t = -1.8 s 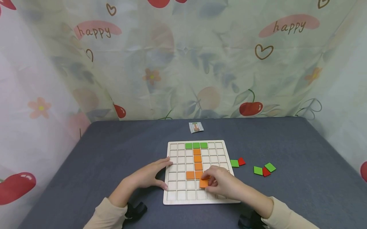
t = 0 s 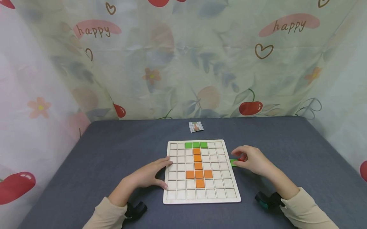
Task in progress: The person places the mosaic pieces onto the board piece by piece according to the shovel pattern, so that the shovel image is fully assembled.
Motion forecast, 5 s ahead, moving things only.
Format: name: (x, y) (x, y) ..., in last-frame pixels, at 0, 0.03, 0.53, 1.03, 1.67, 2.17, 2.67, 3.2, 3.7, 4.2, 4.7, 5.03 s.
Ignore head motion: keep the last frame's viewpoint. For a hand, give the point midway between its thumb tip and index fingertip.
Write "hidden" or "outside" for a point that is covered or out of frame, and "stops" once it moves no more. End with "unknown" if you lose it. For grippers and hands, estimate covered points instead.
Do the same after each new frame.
green square tile: (233, 162) (233, 162) (234, 162) (234, 163) (235, 159) (229, 164) (221, 171) (216, 178) (212, 183) stops
right hand: (230, 157) (231, 157) (234, 161) (234, 161) (235, 159) (230, 164) (222, 171) (217, 177) (214, 181) stops

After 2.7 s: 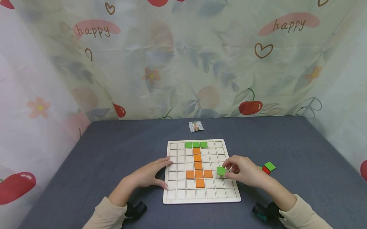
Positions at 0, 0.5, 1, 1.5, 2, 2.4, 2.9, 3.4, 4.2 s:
green square tile: (221, 170) (216, 178) (212, 183) stops
right hand: (222, 170) (217, 177) (214, 181) (212, 181) (211, 181) (211, 181) (228, 166) (249, 166) (252, 169)

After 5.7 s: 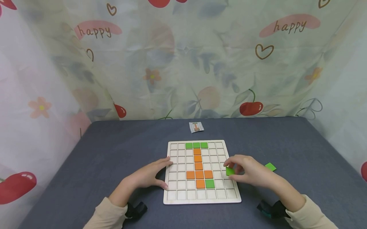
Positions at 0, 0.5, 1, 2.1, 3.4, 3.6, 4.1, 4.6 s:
green square tile: (230, 171) (224, 174) (215, 176) (197, 183) (191, 184) stops
right hand: (226, 171) (220, 175) (212, 177) (195, 182) (191, 182) (192, 181) (213, 165) (248, 158)

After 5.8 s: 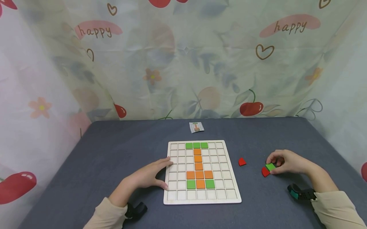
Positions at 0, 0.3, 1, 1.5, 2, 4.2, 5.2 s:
green square tile: (271, 167) (271, 165) (247, 164) (234, 170) (225, 173) (201, 194) (202, 194)
right hand: (267, 166) (265, 164) (243, 164) (229, 170) (222, 173) (202, 192) (230, 163)

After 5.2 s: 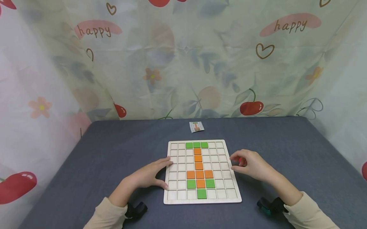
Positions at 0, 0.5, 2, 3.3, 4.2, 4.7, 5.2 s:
red quarter-circle tile: (243, 162) (242, 162) (234, 162) (228, 168) (218, 180) (214, 188) (213, 191)
right hand: (230, 163) (237, 161) (230, 163) (222, 169) (215, 180) (212, 188) (211, 191)

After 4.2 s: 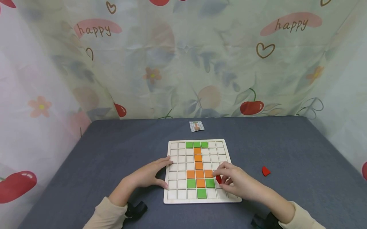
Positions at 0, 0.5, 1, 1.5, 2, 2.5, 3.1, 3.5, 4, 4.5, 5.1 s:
red quarter-circle tile: (218, 179) (214, 188) (213, 190) stops
red quarter-circle tile: (265, 171) (265, 171) (265, 171) (265, 171) (265, 171) (265, 171) (265, 171) (265, 171) (265, 170) (265, 169) (255, 165)
right hand: (215, 180) (212, 187) (211, 191) (209, 191) (208, 192) (208, 192) (218, 176) (245, 162) (260, 169) (260, 170) (250, 165)

